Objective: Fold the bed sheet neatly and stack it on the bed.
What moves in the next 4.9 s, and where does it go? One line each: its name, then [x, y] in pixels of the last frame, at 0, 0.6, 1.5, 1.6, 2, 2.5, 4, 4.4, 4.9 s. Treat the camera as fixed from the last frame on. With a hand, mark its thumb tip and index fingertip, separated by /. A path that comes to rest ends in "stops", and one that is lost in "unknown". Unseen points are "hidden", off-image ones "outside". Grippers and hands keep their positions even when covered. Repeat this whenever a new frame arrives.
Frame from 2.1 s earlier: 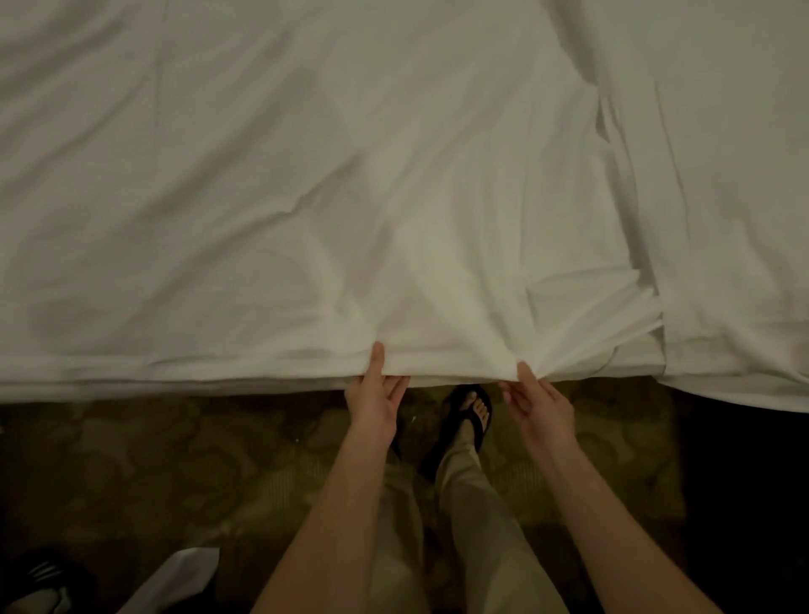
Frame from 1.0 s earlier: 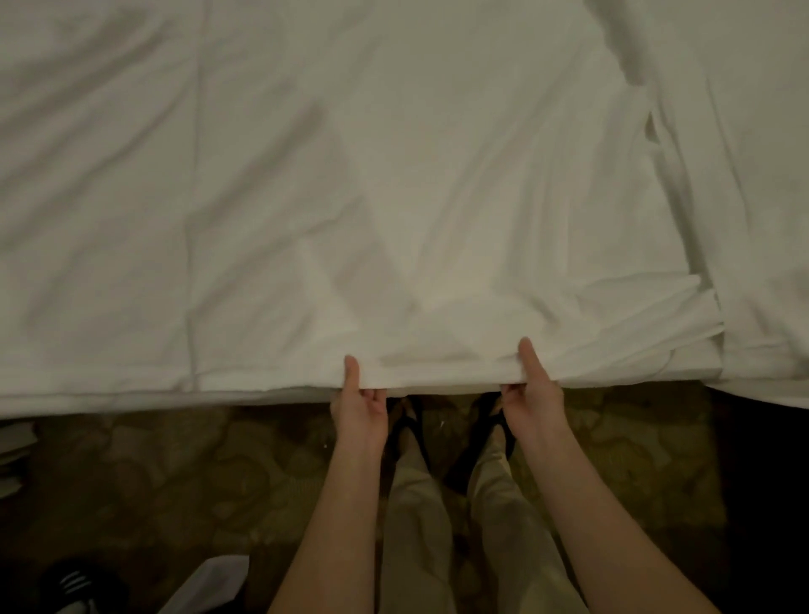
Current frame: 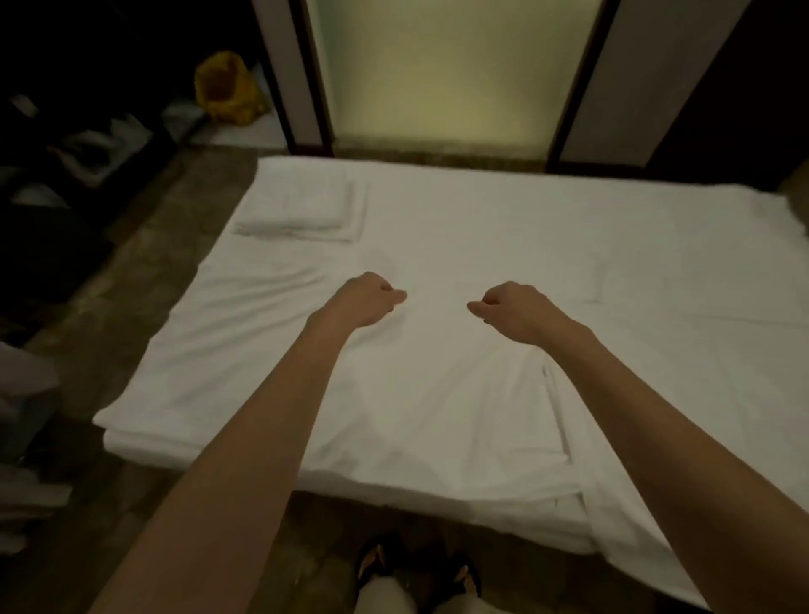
left hand: [404, 291]/[395, 304] [436, 221]/[415, 235] [520, 273]/[505, 274] [509, 278]/[495, 273] [432, 300]/[425, 287] [367, 301]/[361, 289] [367, 328]/[355, 315] [356, 326]/[353, 310] [238, 276]/[239, 269]
right hand: [470, 302]/[484, 320] [502, 205]/[520, 212] [577, 280]/[585, 273] [560, 278]/[566, 272] [470, 286]/[472, 279] [393, 304]/[397, 298] [374, 325]/[374, 309] [359, 316]/[366, 305] [271, 275]/[273, 270]

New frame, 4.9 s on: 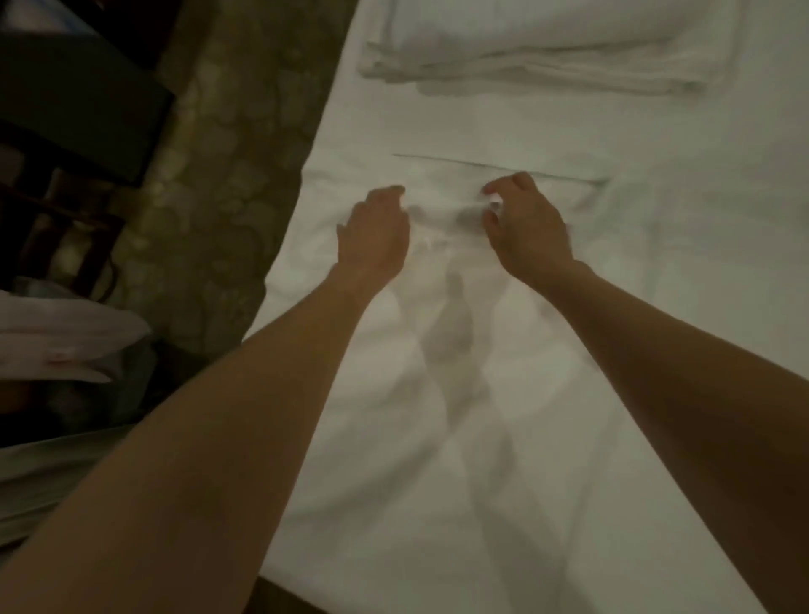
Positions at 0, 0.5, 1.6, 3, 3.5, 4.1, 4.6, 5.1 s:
white bed sheet: [506, 392] [470, 354] outside outside outside outside outside outside
left hand: [401, 209]/[397, 183] [402, 160]/[391, 150] [547, 399]/[519, 348] unknown
right hand: [488, 208]/[486, 188] [446, 147]/[441, 151] [671, 408]/[683, 357] unknown

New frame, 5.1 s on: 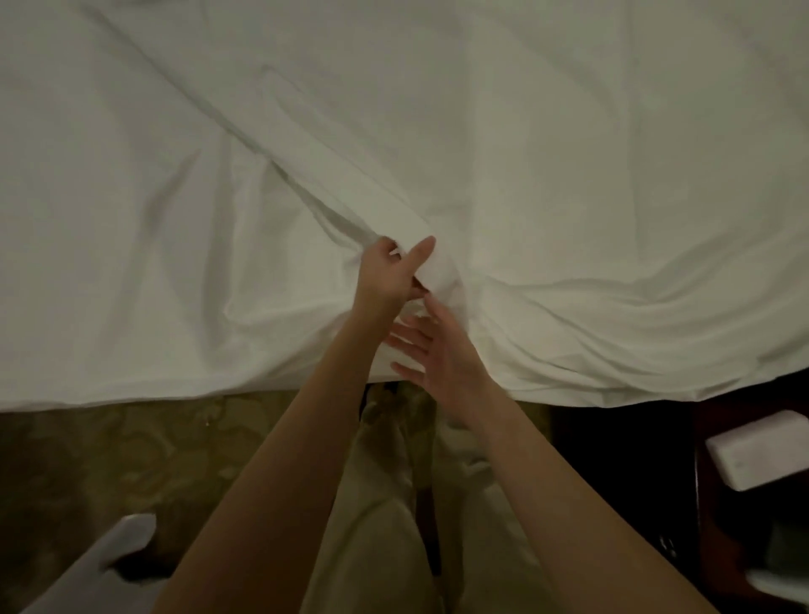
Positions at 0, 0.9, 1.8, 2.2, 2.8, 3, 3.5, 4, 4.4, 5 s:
white bed sheet: [404, 203] [435, 197] [487, 118] [489, 100] [489, 100] [398, 164] [365, 198] [344, 216] [332, 210] [325, 221]
left hand: [430, 242]/[422, 258] [475, 60]/[457, 101] outside outside [395, 210]/[408, 209] [380, 281]/[391, 279] [350, 347]/[372, 363] [352, 370]/[355, 373] [330, 366]/[334, 369] [332, 365]/[337, 357]
right hand: [420, 296]/[391, 314] [569, 75]/[555, 83] outside outside [465, 216]/[461, 232] [455, 259]/[469, 286] [469, 311]/[468, 342] [456, 349]/[461, 348] [477, 347]/[480, 352] [406, 342]/[422, 335]

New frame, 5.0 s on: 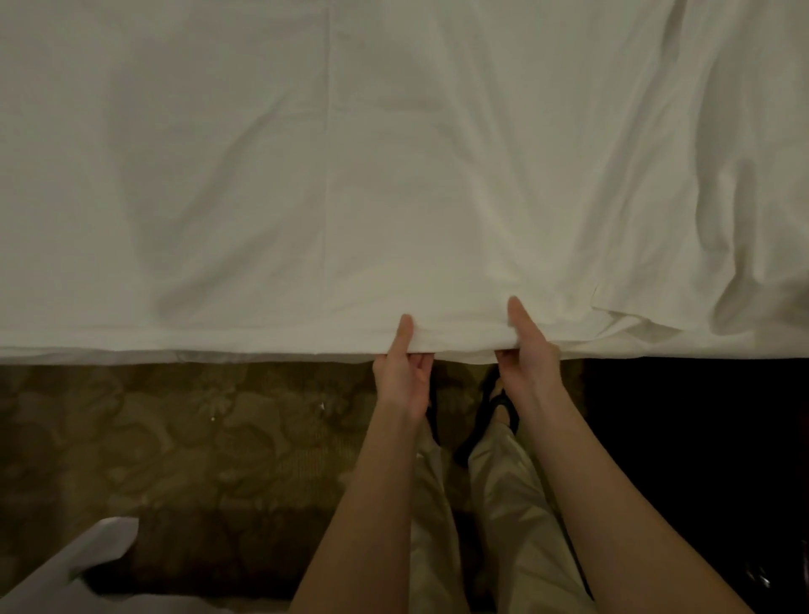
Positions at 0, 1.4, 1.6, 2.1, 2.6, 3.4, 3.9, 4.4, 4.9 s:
white bed sheet: [404, 184] [545, 160] [545, 160] [545, 160] [539, 122] [625, 121] [625, 121] [654, 88] outside
left hand: [415, 322]/[414, 319] [536, 123]/[554, 139] [593, 80]/[586, 97] outside outside [695, 63]/[693, 71] [661, 201]/[612, 217] [786, 174]/[761, 208] outside
right hand: [502, 301]/[509, 302] [616, 108]/[595, 141] [675, 48]/[662, 73] outside outside outside [703, 148]/[682, 161] [795, 167]/[760, 175] outside

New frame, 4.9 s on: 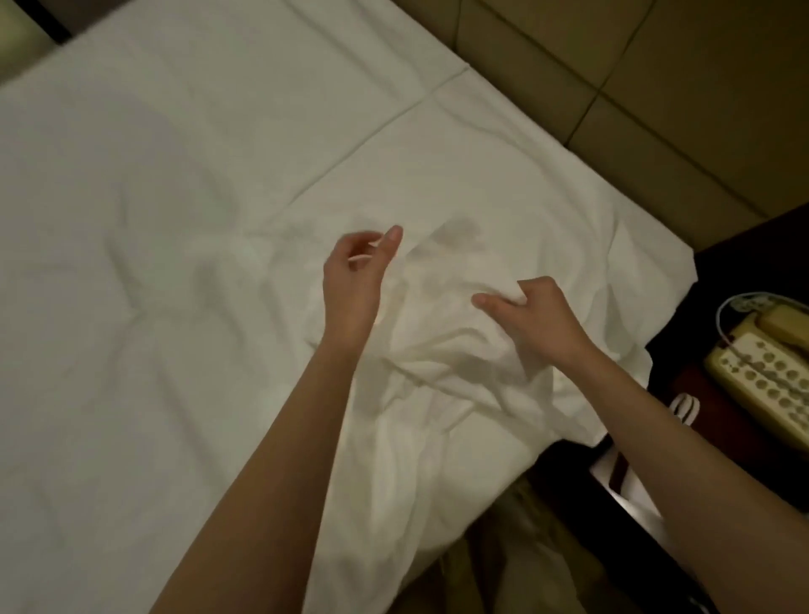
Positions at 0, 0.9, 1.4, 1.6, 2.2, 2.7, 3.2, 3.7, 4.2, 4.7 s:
white bed sheet: [379, 380] [474, 242] [483, 275] [488, 264] [419, 281] [477, 311] [498, 318] [436, 308] [436, 308] [440, 272]
left hand: [396, 228]/[387, 238] [455, 67]/[446, 83] [452, 76]/[433, 86] [464, 66]/[442, 56] [560, 251]/[546, 223] [672, 200]/[660, 205] [671, 170]/[659, 176] [572, 184]/[558, 155] [438, 125]/[414, 109] [405, 103]/[403, 115]
right hand: [473, 297]/[503, 321] [502, 71]/[512, 98] [496, 93]/[501, 117] [520, 111]/[529, 133] [616, 231]/[620, 239] [689, 202]/[685, 222] [723, 229]/[752, 253] [667, 235]/[683, 218] [537, 161]/[551, 153] [502, 92]/[504, 90]

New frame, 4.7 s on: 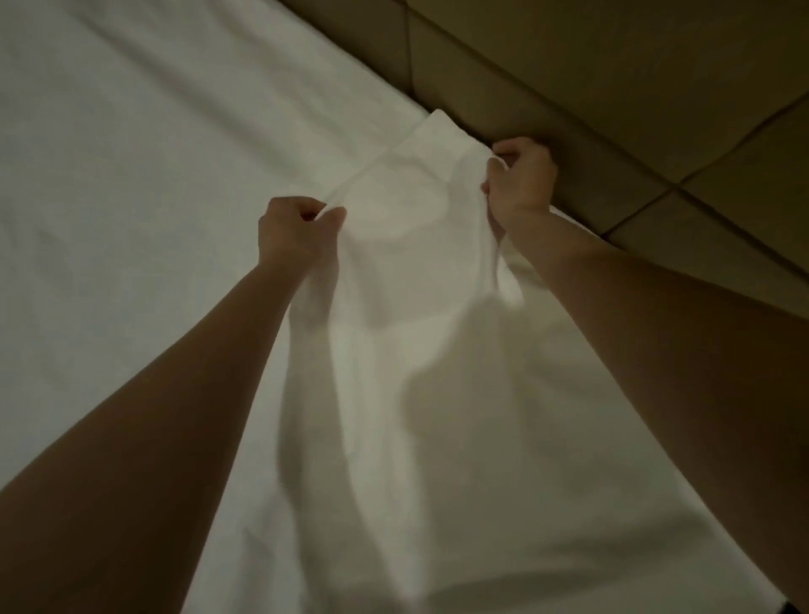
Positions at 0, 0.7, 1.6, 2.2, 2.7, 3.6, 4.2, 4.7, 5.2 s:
white bed sheet: [430, 405] [472, 455] [500, 473] [423, 524] outside outside outside outside outside
left hand: [336, 208]/[336, 225] [474, 367]/[443, 312] [700, 532]/[667, 453] outside/[557, 538] outside outside outside outside outside
right hand: [493, 159]/[496, 149] [567, 303]/[570, 257] outside [797, 521]/[789, 511] outside outside/[746, 602] outside outside outside

